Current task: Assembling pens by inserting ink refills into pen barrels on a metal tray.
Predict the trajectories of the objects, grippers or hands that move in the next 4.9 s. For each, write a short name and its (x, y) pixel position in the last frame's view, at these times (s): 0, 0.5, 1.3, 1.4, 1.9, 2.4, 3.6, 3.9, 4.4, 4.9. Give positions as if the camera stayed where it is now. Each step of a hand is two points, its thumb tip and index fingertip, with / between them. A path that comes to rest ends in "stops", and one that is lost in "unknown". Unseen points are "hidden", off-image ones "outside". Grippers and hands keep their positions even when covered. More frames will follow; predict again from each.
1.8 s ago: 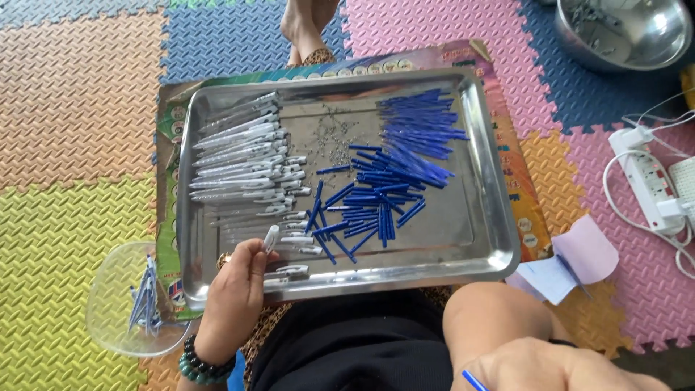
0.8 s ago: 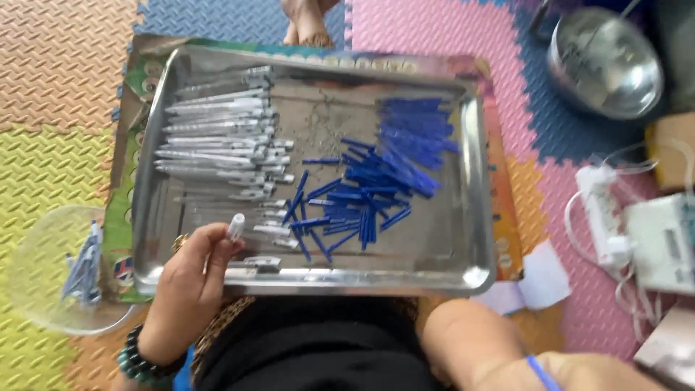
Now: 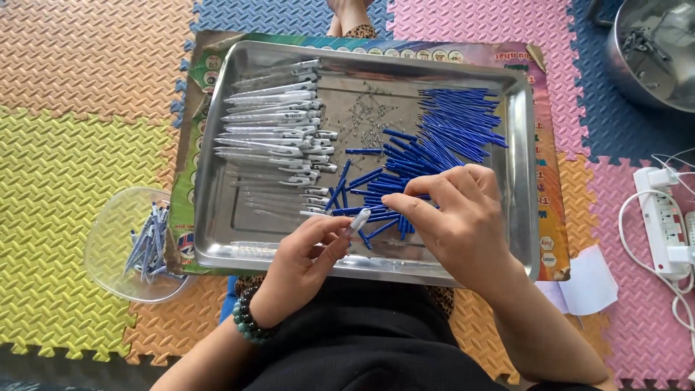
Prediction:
white and clear pen barrel: (355, 225) (356, 228) (348, 215) (354, 220) (360, 226) (361, 227) (268, 198) (89, 190) hidden hidden
white and clear pen barrel: (273, 247) (273, 247) (273, 247) (273, 247) (273, 247) (273, 247) (273, 247) (273, 247) (286, 242) (328, 213)
blue pen tube: hidden hidden (390, 184) (394, 181) (389, 185) (383, 197) hidden hidden hidden hidden
left hand: (348, 245)/(357, 223) (344, 243)/(356, 223) (338, 229)/(350, 204) (343, 233)/(357, 209) (347, 237)/(363, 214) (346, 239)/(362, 217) (249, 214)/(261, 190) (83, 205)/(81, 189) (283, 238)/(286, 233) (328, 226)/(331, 210)
right hand: (401, 205)/(388, 195) (381, 236)/(365, 195) (391, 190)/(400, 154) (398, 187)/(403, 154) (392, 188)/(402, 160) (391, 191)/(393, 179) (380, 195)/(376, 180) (382, 166)/(384, 164) (366, 156)/(365, 151) (383, 169)/(378, 160)

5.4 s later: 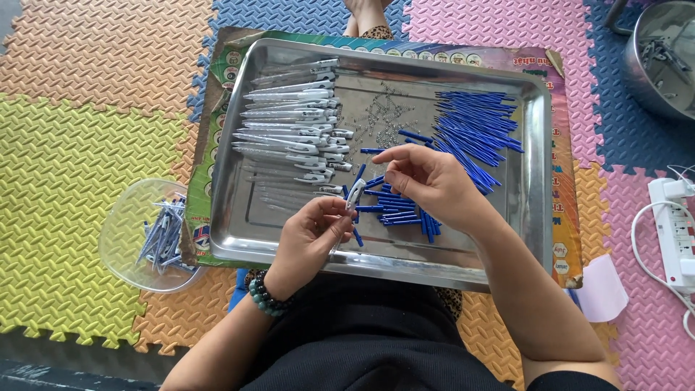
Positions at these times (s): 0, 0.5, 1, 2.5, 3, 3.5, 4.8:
white and clear pen barrel: (349, 206) (352, 207) (347, 205) (364, 209) (371, 214) (363, 209) (372, 214)
blue pen tube: hidden hidden hidden hidden hidden (426, 192) (395, 188)
small metal spring: (386, 172) (367, 177) hidden hidden hidden hidden hidden
right hand: (391, 176)/(378, 158) (376, 179)/(373, 169) (429, 153)/(423, 149) (419, 170)/(414, 170) (408, 184)/(387, 179) (428, 188)/(427, 184) (410, 184)/(403, 175)

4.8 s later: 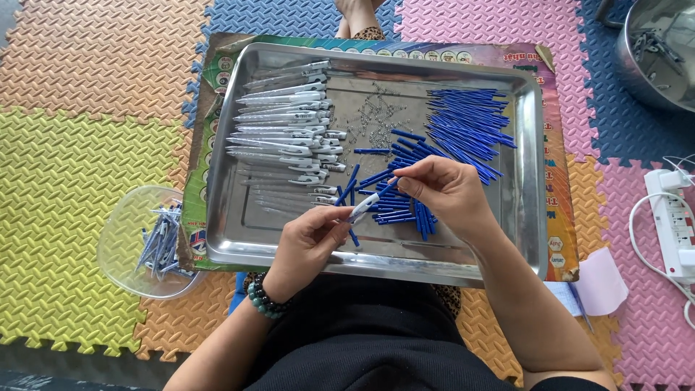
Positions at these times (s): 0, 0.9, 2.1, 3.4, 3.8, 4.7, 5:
white and clear pen barrel: hidden hidden (307, 223) (340, 214) (334, 197) (348, 204) (353, 209)
thin blue ink refill: hidden hidden hidden hidden (463, 155) (395, 179) (386, 181)
left hand: (349, 228)/(354, 210) (347, 227)/(353, 209) (254, 209)/(262, 204) (329, 223)/(338, 211) (322, 212)/(333, 199) (324, 214)/(342, 201) (328, 218)/(348, 204)
right hand: (402, 182)/(395, 174) (386, 195)/(377, 193) (356, 168)/(362, 164) (380, 199)/(365, 195) (470, 162)/(473, 158) (423, 170)/(416, 168) (409, 169)/(391, 170)

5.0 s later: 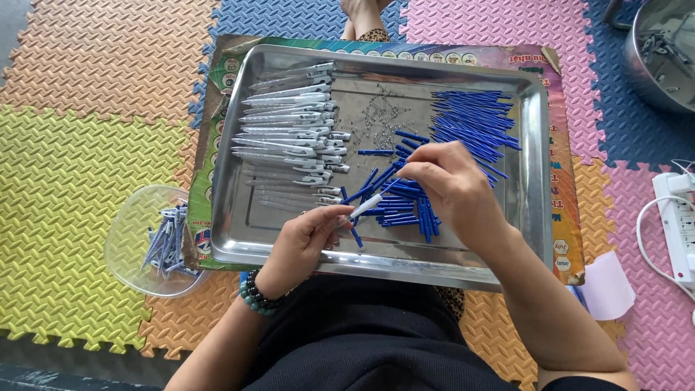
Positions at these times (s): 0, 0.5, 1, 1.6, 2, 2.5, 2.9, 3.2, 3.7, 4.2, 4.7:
white and clear pen barrel: (358, 211) (348, 203) (354, 208) (357, 211) (358, 211) (359, 214) (359, 212) (360, 213) (360, 216) (137, 193) hidden
blue pen tube: hidden (423, 184) (387, 185) (391, 191) (391, 192) (385, 200) hidden hidden hidden hidden hidden
left hand: (334, 220)/(353, 206) (334, 219)/(347, 200) (338, 224)/(350, 205) (339, 225)/(352, 208) (339, 226)/(352, 209) (341, 227)/(353, 211) (339, 227)/(350, 213) (341, 228)/(352, 213) (342, 229)/(353, 214) (133, 215)/(132, 200) (222, 197)/(225, 191)
right hand: (414, 171)/(396, 172) (432, 182)/(433, 178) (403, 185)/(393, 180) (400, 187)/(389, 179) (406, 183)/(399, 183) (387, 198)/(381, 197) (385, 197)/(381, 200) (383, 194)/(384, 207) (384, 188)/(392, 218) (386, 167)/(387, 165) (371, 163)/(374, 160)

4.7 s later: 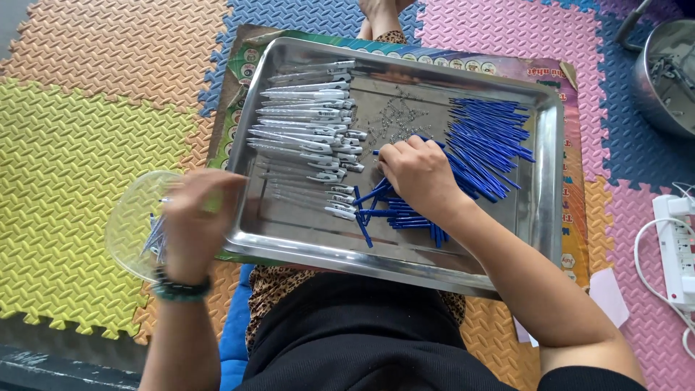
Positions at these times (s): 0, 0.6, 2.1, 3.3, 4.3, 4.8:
white and clear pen barrel: (320, 209) (340, 212) (358, 194) (373, 211) (365, 205) (368, 206)
thin blue ink refill: hidden hidden (491, 166) (406, 188) hidden hidden
left hand: (234, 186)/(239, 181) (331, 215)/(336, 205) (347, 212)/(359, 196) (361, 223)/(370, 206) (354, 218)/(362, 200) (356, 218)/(366, 201)
right hand: (384, 161)/(387, 159) (400, 195)/(396, 192) (501, 172)/(505, 170) (432, 171)/(417, 173) (410, 179)/(402, 176) (417, 179)/(408, 172)

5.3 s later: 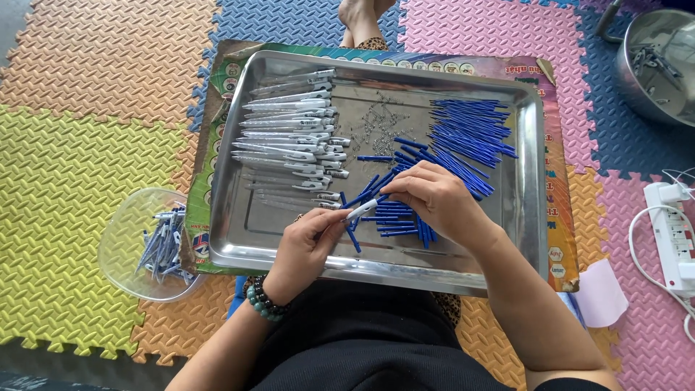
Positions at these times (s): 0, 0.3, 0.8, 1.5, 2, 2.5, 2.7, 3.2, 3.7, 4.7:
white and clear pen barrel: (354, 214) (356, 215) (355, 215) (109, 215) hidden hidden hidden hidden hidden hidden
white and clear pen barrel: hidden hidden hidden (306, 210) (306, 210) (321, 204) (334, 201) (339, 202) (342, 204) (353, 205)
small metal spring: hidden hidden hidden hidden hidden (381, 157) (382, 173) (381, 170) (371, 181) hidden
left hand: (342, 227)/(351, 210) (343, 227)/(352, 213) (342, 227)/(351, 215) (99, 230)/(102, 221) (257, 203)/(266, 198) (304, 210)/(310, 203) (319, 213)/(324, 202) (329, 217)/(330, 203) (332, 220)/(333, 205) (350, 227)/(350, 202)
right hand: (391, 193)/(385, 191) (385, 202)/(377, 199) (381, 204)/(374, 200) (395, 164)/(392, 160) (390, 161)/(386, 162) (388, 160)/(385, 155) (387, 168)/(383, 166) (386, 166)/(385, 165) (380, 177)/(375, 177) (450, 163)/(450, 164)

